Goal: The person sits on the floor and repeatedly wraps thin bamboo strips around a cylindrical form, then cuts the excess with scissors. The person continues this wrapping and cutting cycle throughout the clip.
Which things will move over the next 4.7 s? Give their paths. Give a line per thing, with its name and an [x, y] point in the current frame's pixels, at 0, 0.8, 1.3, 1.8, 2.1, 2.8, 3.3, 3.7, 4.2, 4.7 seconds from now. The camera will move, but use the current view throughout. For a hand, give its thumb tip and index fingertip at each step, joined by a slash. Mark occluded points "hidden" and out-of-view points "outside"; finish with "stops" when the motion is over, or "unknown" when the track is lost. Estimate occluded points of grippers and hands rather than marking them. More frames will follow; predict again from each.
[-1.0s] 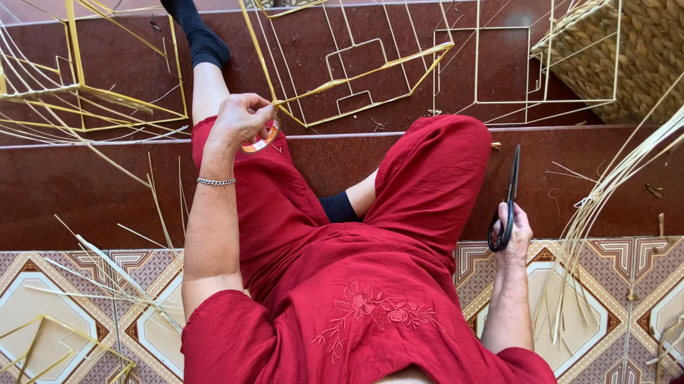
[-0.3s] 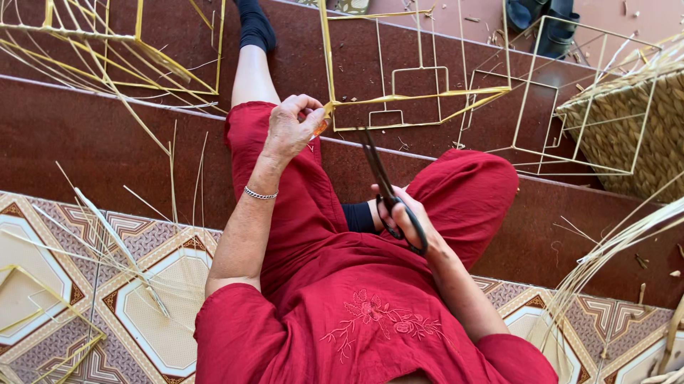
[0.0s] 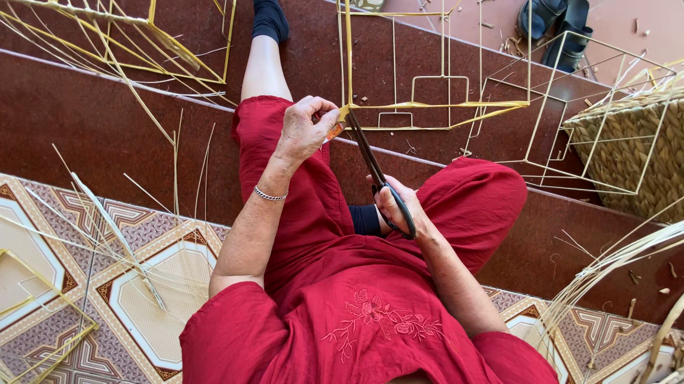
black scissors: [379, 181] [363, 154] [511, 199] [551, 259] [526, 258] [590, 245] stops
roll of yellow tape: [336, 125] [333, 132] [386, 170] [397, 124] [388, 121] [339, 126] [375, 177] [351, 145] [402, 142] [446, 141]
wire box frame with yellow-taped edges: [430, 62] [430, 62] [430, 62] [430, 62] [430, 62] [430, 62] [404, 22] [428, 40] stops
left hand: [335, 111]/[334, 111] [336, 115]/[333, 115] [394, 162]/[391, 161] [404, 122]/[401, 118] [393, 101]/[391, 104] [341, 106]/[349, 108] [379, 170]/[377, 170] [348, 128]/[349, 131] [401, 139]/[405, 132] [444, 145]/[455, 135]
right hand: [383, 189]/[370, 177] [355, 166]/[353, 159] [482, 215]/[471, 188] [512, 256]/[541, 260] [492, 263]/[522, 259] [538, 124]/[543, 113] [524, 28]/[523, 22] [491, 99]/[494, 106] [493, 98]/[511, 86] [460, 140]/[468, 138]

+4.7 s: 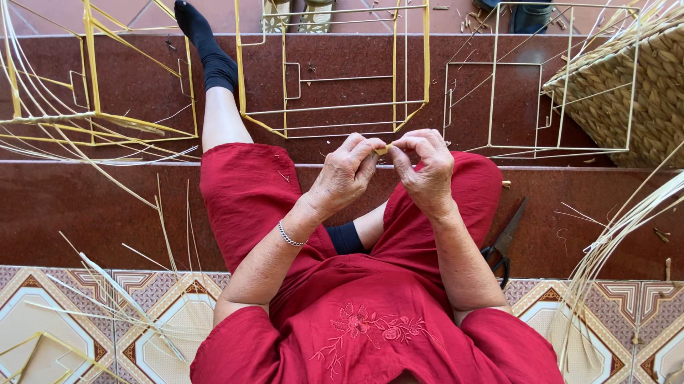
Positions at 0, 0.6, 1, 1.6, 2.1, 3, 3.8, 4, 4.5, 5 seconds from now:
roll of yellow tape: [376, 150] [374, 136] [377, 128] [325, 136] [234, 137] [245, 133] [267, 159] [266, 157] [267, 158] [295, 156]
wire box frame with yellow-taped edges: [333, 62] [333, 62] [333, 61] [340, 62] [339, 67] [342, 61] [347, 60] [347, 56] [347, 55] [360, 64]
left hand: [376, 155]/[383, 143] [384, 141]/[381, 113] [384, 138]/[381, 111] [336, 135]/[333, 133] [250, 128]/[235, 134] [273, 130]/[264, 131] [315, 153]/[313, 154] [314, 154]/[313, 155] [318, 154]/[307, 156] [309, 153]/[299, 120]
right hand: [392, 146]/[397, 142] [434, 108]/[435, 114] [428, 105]/[435, 106] [434, 105]/[447, 108] [435, 105]/[447, 108] [438, 98]/[431, 92] [388, 111]/[379, 119] [417, 95]/[405, 101] [468, 68]/[449, 72] [494, 246]/[512, 244]

